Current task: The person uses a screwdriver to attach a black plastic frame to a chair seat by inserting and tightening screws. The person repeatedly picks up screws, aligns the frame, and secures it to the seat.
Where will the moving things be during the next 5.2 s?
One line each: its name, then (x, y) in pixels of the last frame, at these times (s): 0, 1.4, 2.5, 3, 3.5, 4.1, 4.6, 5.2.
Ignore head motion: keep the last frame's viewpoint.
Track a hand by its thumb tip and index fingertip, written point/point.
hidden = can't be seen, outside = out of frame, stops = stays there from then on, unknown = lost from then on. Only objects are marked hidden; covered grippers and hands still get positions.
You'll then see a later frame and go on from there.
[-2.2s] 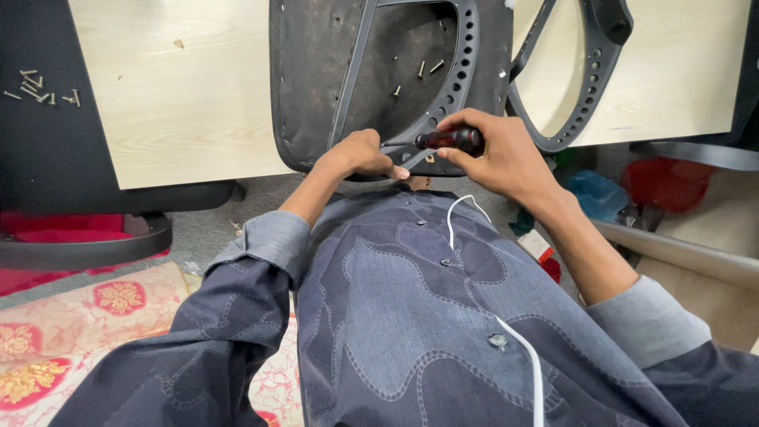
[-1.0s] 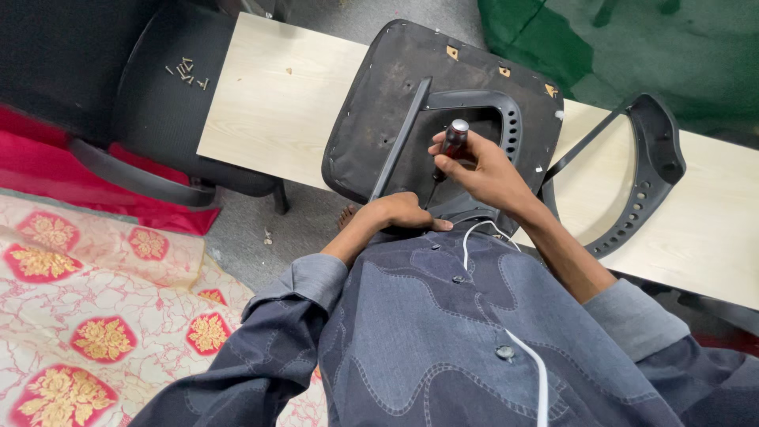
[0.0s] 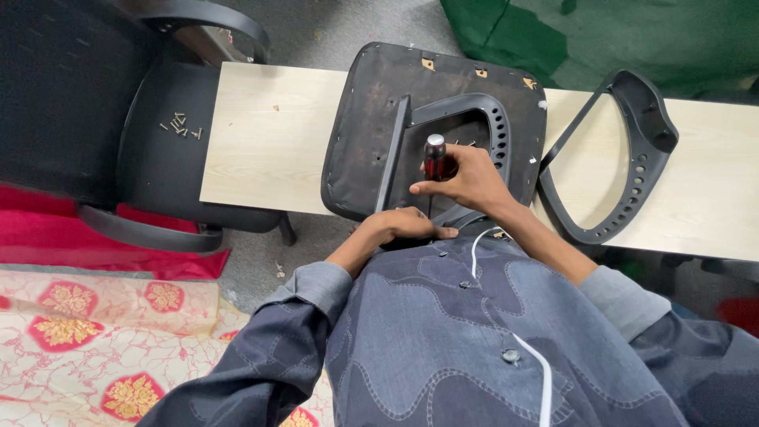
red-handled screwdriver: (434, 161) (439, 159) (450, 160) (451, 157) (450, 163) (443, 167) stops
left hand: (455, 237)/(427, 237) (456, 234)/(420, 228) (454, 230)/(417, 220) (455, 230)/(421, 225) (456, 237)/(423, 233) (457, 245)/(425, 241) (457, 244)/(420, 238) (459, 240)/(432, 241)
right hand: (417, 192)/(431, 174) (429, 190)/(432, 172) (439, 194)/(439, 173) (430, 184)/(444, 169) (432, 194)/(440, 176) (428, 199)/(430, 184) (426, 201)/(443, 184) (423, 203)/(432, 182)

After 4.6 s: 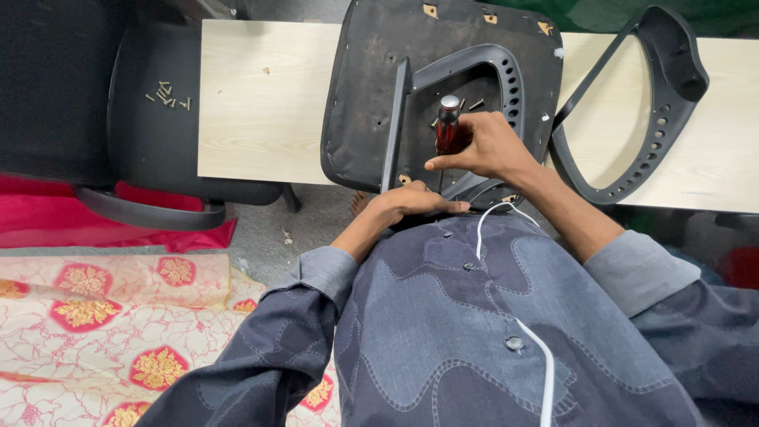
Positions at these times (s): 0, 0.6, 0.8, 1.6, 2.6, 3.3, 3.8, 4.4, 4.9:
red-handled screwdriver: (447, 130) (448, 133) (445, 129) (436, 138) (440, 148) stops
left hand: (466, 211)/(427, 205) (467, 207)/(439, 208) (466, 195)/(437, 212) (441, 184)/(429, 183) (444, 191)/(433, 190) (445, 190)/(432, 187) (445, 196)/(424, 195) (442, 195)/(426, 198) (454, 181)/(432, 191)
right hand: (431, 167)/(450, 147) (427, 170)/(438, 146) (432, 161)/(430, 145) (416, 150)/(427, 158) (413, 113)/(438, 140) (417, 132)/(445, 144) (441, 99)/(446, 135) (431, 107)/(450, 137) (419, 118)/(441, 138)

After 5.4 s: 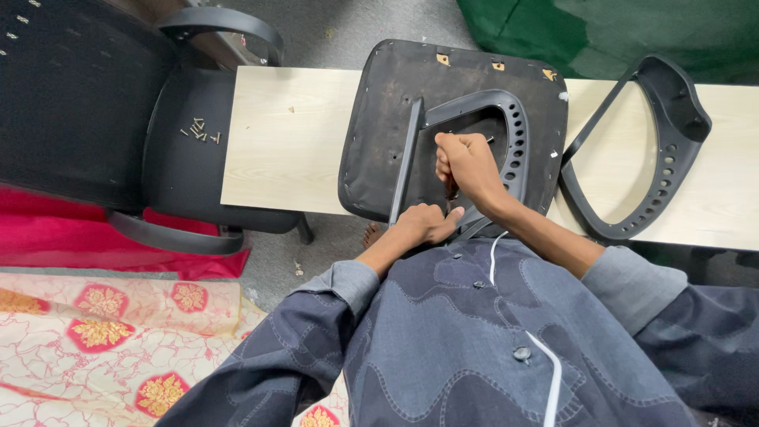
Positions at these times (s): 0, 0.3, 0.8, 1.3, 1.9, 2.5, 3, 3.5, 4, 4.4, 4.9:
left hand: (458, 211)/(436, 227) (451, 215)/(438, 222) (454, 219)/(436, 229) (449, 220)/(436, 231) (449, 219)/(437, 228) (453, 218)/(436, 228) (449, 221)/(438, 230) (448, 220)/(437, 227) (455, 212)/(437, 224) (444, 221)/(439, 218) (448, 219)/(437, 223)
right hand: (441, 137)/(452, 165) (423, 162)/(448, 180) (442, 144)/(452, 175) (432, 170)/(461, 180) (422, 160)/(445, 181) (439, 142)/(446, 174) (427, 166)/(443, 190) (424, 168)/(443, 188) (440, 139)/(447, 171) (427, 190)/(445, 201) (436, 143)/(441, 169)

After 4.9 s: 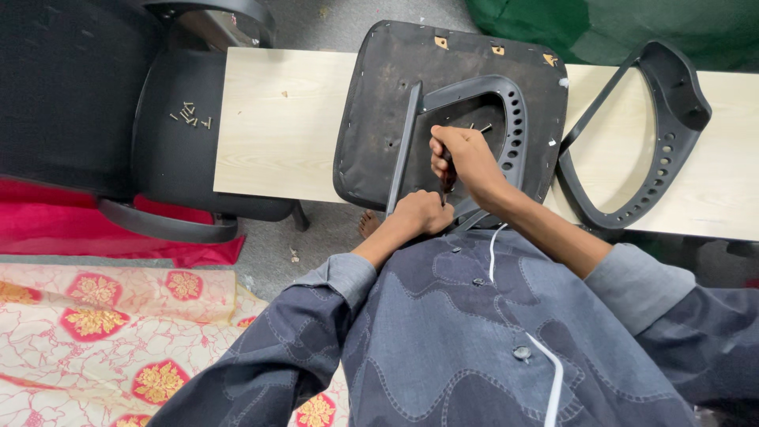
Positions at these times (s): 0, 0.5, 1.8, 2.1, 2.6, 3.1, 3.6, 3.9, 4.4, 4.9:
red-handled screwdriver: (448, 174) (446, 170) (442, 179) (442, 185) (452, 179) (448, 184) (448, 192) (459, 185) (457, 193) (458, 193)
black plastic armrest frame: (516, 132) (517, 132) (515, 135) (517, 136) (518, 134) (515, 116) (510, 120) (512, 121) (511, 129) (511, 128)
left hand: (447, 206)/(436, 211) (448, 209)/(438, 211) (449, 213)/(436, 217) (449, 215)/(442, 217) (448, 225)/(430, 225) (447, 229)/(427, 226) stops
right hand: (437, 129)/(442, 156) (431, 139)/(447, 166) (413, 151)/(437, 176) (414, 189)/(443, 197) (433, 142)/(445, 172) (458, 191)/(447, 193) (451, 182)/(462, 187) (467, 200)/(447, 175) (457, 194)/(474, 194) (456, 184)/(461, 201)

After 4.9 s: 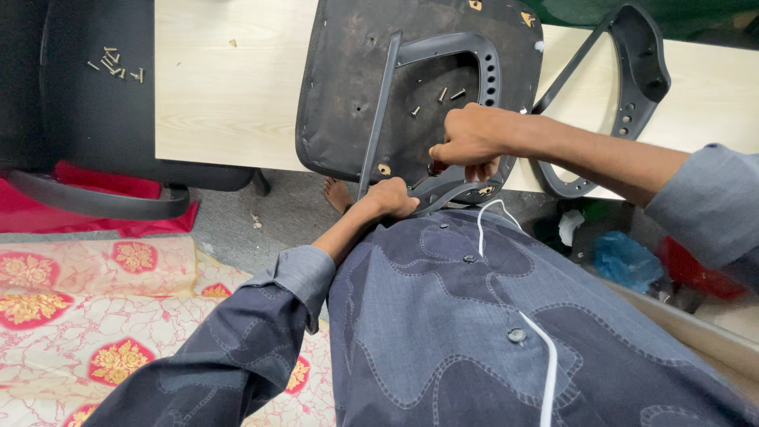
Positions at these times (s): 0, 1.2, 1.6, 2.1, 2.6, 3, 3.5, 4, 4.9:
black plastic armrest frame: (490, 91) (492, 93) (494, 92) (497, 94) (503, 87) (507, 95) (512, 97) (519, 98) (509, 108)
left hand: (417, 202)/(398, 195) (418, 202)/(398, 189) (436, 206)/(400, 198) (433, 214)/(395, 196) (431, 212)/(394, 180) (428, 212)/(397, 183) (428, 212)/(398, 186) (423, 211)/(401, 187) (416, 207)/(397, 180)
right hand: (437, 153)/(441, 172) (433, 154)/(445, 155) (445, 175)/(437, 166) (426, 159)/(462, 169) (434, 173)/(433, 160) (423, 168)/(448, 164) (440, 158)/(461, 168) (438, 174)/(430, 166) (431, 158)/(452, 179)

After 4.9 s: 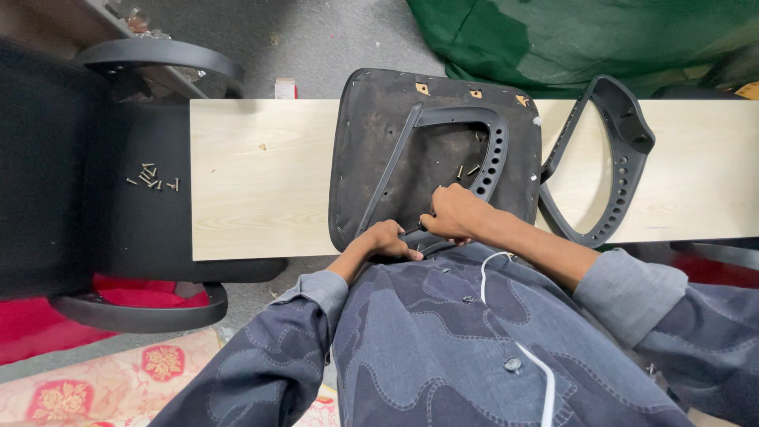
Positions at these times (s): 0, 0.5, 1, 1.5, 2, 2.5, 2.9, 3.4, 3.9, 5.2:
red-handled screwdriver: (425, 224) (417, 216) (415, 231) (402, 241) (404, 247) (403, 237) stops
black plastic armrest frame: (492, 165) (486, 166) (478, 190) (475, 203) (474, 204) (472, 200) (471, 201) (469, 197) (476, 191) (475, 193)
left hand: (419, 260)/(399, 236) (413, 250)/(398, 233) (403, 266)/(394, 234) (406, 272)/(397, 241) (403, 264)/(397, 241) (402, 260)/(396, 238) (398, 264)/(395, 239) (399, 264)/(393, 236) (400, 262)/(395, 234) (395, 258)/(395, 237)
right hand: (427, 216)/(449, 233) (422, 225)/(424, 217) (416, 239)/(429, 235) (406, 240)/(415, 252) (403, 246)/(397, 249) (393, 242)/(408, 255) (396, 245)/(409, 247) (400, 231)/(402, 243) (401, 245)/(418, 238) (392, 243)/(416, 252)

